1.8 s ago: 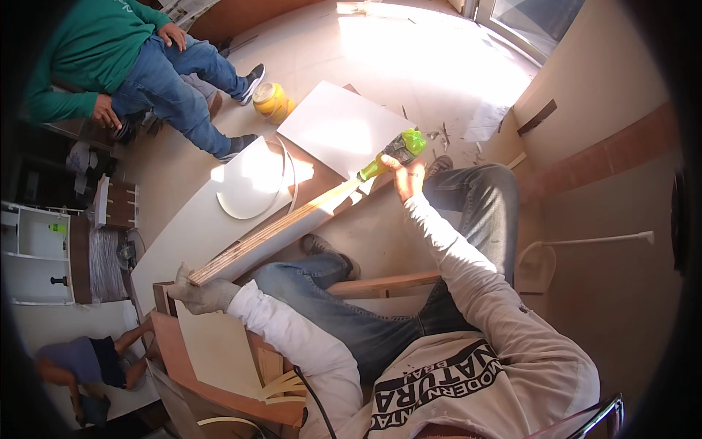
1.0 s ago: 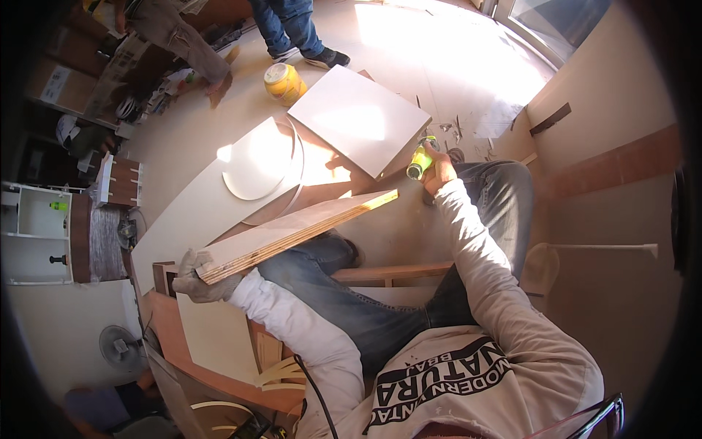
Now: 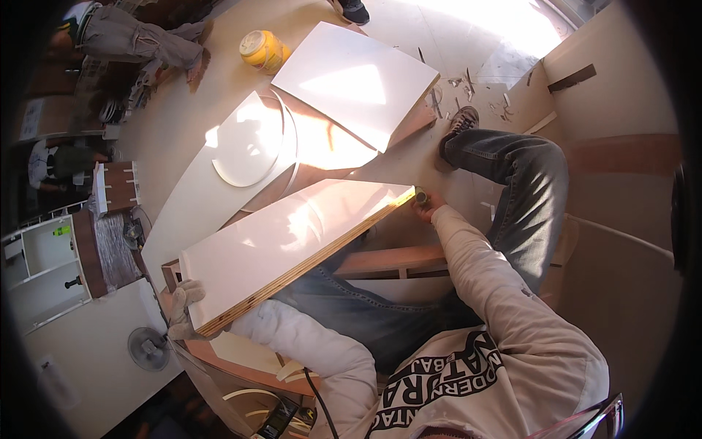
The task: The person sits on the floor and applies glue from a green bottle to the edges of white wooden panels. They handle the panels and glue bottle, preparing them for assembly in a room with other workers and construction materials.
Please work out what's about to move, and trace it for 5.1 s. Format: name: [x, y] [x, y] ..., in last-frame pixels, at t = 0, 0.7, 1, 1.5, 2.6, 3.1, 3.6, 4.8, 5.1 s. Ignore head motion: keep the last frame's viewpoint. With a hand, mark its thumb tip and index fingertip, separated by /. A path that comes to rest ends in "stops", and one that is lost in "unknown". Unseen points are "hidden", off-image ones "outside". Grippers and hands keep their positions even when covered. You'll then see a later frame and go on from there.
white laminated plywood panel: [287, 244] [296, 233] [292, 234] [278, 244] [292, 225] [282, 208] [274, 208] [274, 206] [275, 191]
left hand: [192, 333]/[181, 297] [188, 329]/[177, 288] [177, 318]/[179, 267] [172, 311]/[182, 271] [161, 311]/[174, 266] [145, 293]/[161, 263] [139, 287]/[154, 262] [139, 281]/[154, 259] [143, 262]/[151, 255]
right hand: [421, 189]/[416, 189] [428, 193]/[422, 194] [436, 157]/[430, 150] [408, 189]/[373, 189] [428, 157]/[400, 138] [387, 165]/[376, 142] [364, 162]/[366, 144] [372, 164]/[366, 144] [378, 180]/[380, 169]

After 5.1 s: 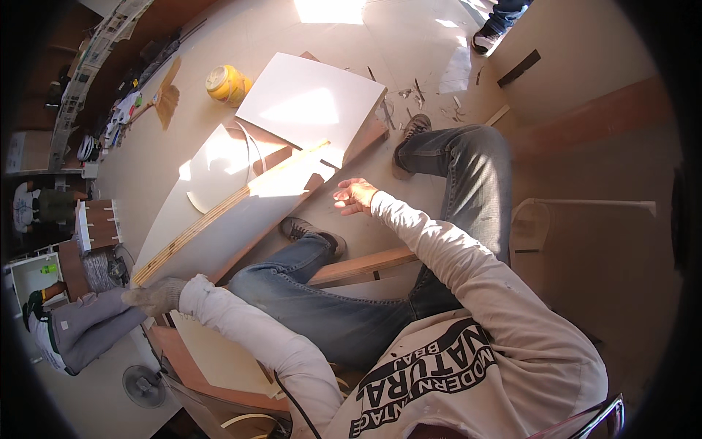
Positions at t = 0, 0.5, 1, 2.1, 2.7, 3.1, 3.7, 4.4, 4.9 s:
green plastic glue bottle: [385, 206] [385, 206] [377, 177] [351, 122] [355, 123] [367, 132] [387, 202] [386, 204] [383, 207]
white laminated plywood panel: [244, 217] [240, 240] [233, 240] [219, 253] [219, 250] [223, 246] [237, 232] [236, 228] [236, 225]
left hand: [128, 290]/[136, 284] [139, 318]/[147, 291] [142, 326]/[148, 302] [140, 313]/[149, 278] [140, 313]/[150, 279] [142, 314]/[151, 281] [130, 307]/[145, 277] [125, 295]/[134, 276] [121, 293]/[133, 272]
right hand: [337, 195]/[339, 186] [396, 179]/[406, 188] [383, 171]/[379, 173] [363, 113]/[366, 97] [364, 115]/[375, 96] [392, 112]/[384, 114] [389, 195]/[384, 199] [393, 195]/[390, 207] [405, 191]/[408, 194]

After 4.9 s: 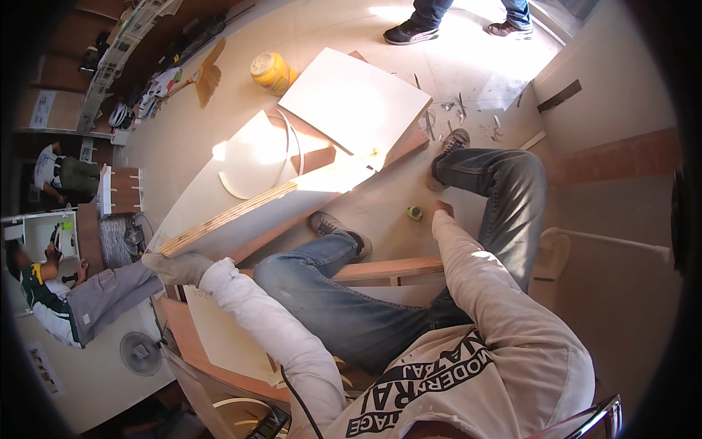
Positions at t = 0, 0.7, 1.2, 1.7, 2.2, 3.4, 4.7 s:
white laminated plywood panel: [270, 212] [275, 231] [297, 147] [349, 132] [355, 153] [314, 159] [322, 159]
left hand: [143, 262]/[157, 243] [163, 307]/[174, 285] [209, 239]/[211, 229] [302, 199]/[303, 186] [314, 194]/[303, 194] [293, 124]/[263, 93] [284, 146]/[265, 141]
right hand: [436, 202]/[438, 206] [344, 196]/[339, 178] [405, 63]/[399, 46] [388, 86]/[389, 56] [386, 147]/[382, 117] [315, 92]/[281, 46] [402, 203]/[402, 197]

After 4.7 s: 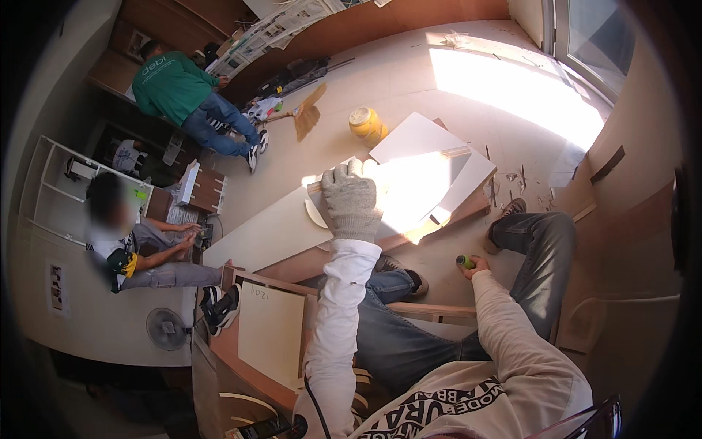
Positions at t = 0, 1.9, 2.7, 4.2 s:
green plastic glue bottle: [466, 262] [377, 82] [380, 92] [379, 105]
left hand: [378, 179]/[365, 173] [380, 192]/[366, 185] [385, 197]/[369, 185] [383, 198]/[367, 187]
right hand: [460, 260]/[461, 255] [388, 72]/[396, 58] [385, 69]/[398, 62] [387, 81]/[398, 77]

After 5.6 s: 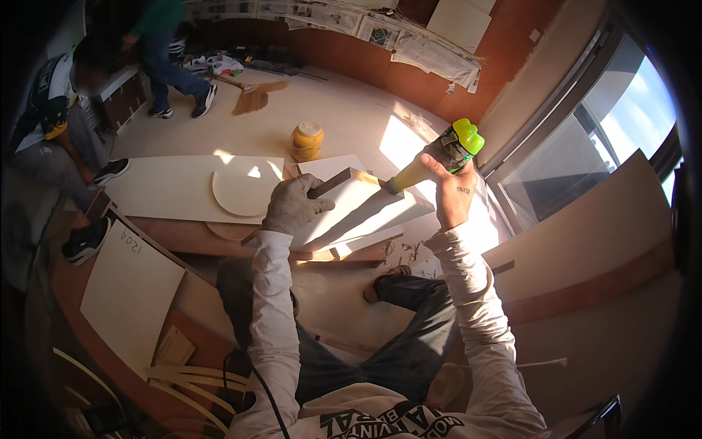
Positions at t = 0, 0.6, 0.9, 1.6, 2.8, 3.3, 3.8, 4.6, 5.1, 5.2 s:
green plastic glue bottle: [439, 156] [448, 168] [433, 156] [422, 143] [433, 155] [433, 154] [428, 148] [426, 162] [456, 184] [450, 183]
white laminated plywood panel: [353, 214] [355, 215] [353, 215] [352, 217] [354, 212] [348, 213] [351, 218] [339, 220] stops
left hand: [332, 206]/[318, 191] [330, 206]/[318, 192] [332, 207]/[319, 192] [337, 209]/[320, 196] [346, 210]/[335, 193] [337, 207]/[326, 192] [335, 211]/[322, 196] [313, 208]/[301, 195] stops
right hand: [421, 154]/[436, 148] [430, 166]/[444, 162] [415, 157]/[431, 151] [407, 149]/[422, 139] [431, 153]/[434, 141] [422, 151]/[432, 140] [409, 150]/[426, 141] [410, 163]/[426, 156] [442, 181]/[453, 179] [439, 181]/[450, 179]

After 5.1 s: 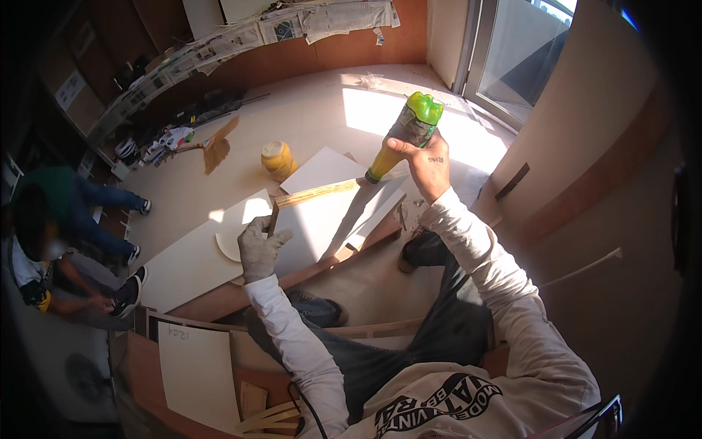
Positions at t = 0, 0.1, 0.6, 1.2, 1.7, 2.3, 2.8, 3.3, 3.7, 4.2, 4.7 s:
green plastic glue bottle: [406, 135] [401, 137] [396, 139] [379, 138] [408, 135] [412, 138] [422, 141] [387, 140] [352, 137] [433, 146] [435, 129]
white laminated plywood panel: [320, 223] [319, 224] [322, 224] [324, 221] [331, 219] [333, 220] [334, 217] [336, 219] [336, 223] [322, 223] [317, 225]
left hand: [290, 233]/[273, 225] [290, 233]/[274, 225] [296, 229]/[278, 222] [299, 230]/[281, 222] [300, 230]/[284, 222] [300, 229]/[284, 221] [302, 228]/[286, 221] [305, 228]/[288, 219] [314, 228]/[294, 217] [287, 235]/[273, 226] [282, 237]/[268, 228]
right hand: [388, 141]/[402, 130] [386, 142]/[400, 132] [382, 145]/[397, 133] [362, 147]/[378, 132] [390, 140]/[405, 129] [393, 144]/[409, 133] [405, 145]/[419, 136] [364, 150]/[382, 134] [332, 155]/[351, 134] [422, 149]/[435, 138] [426, 132]/[433, 121]

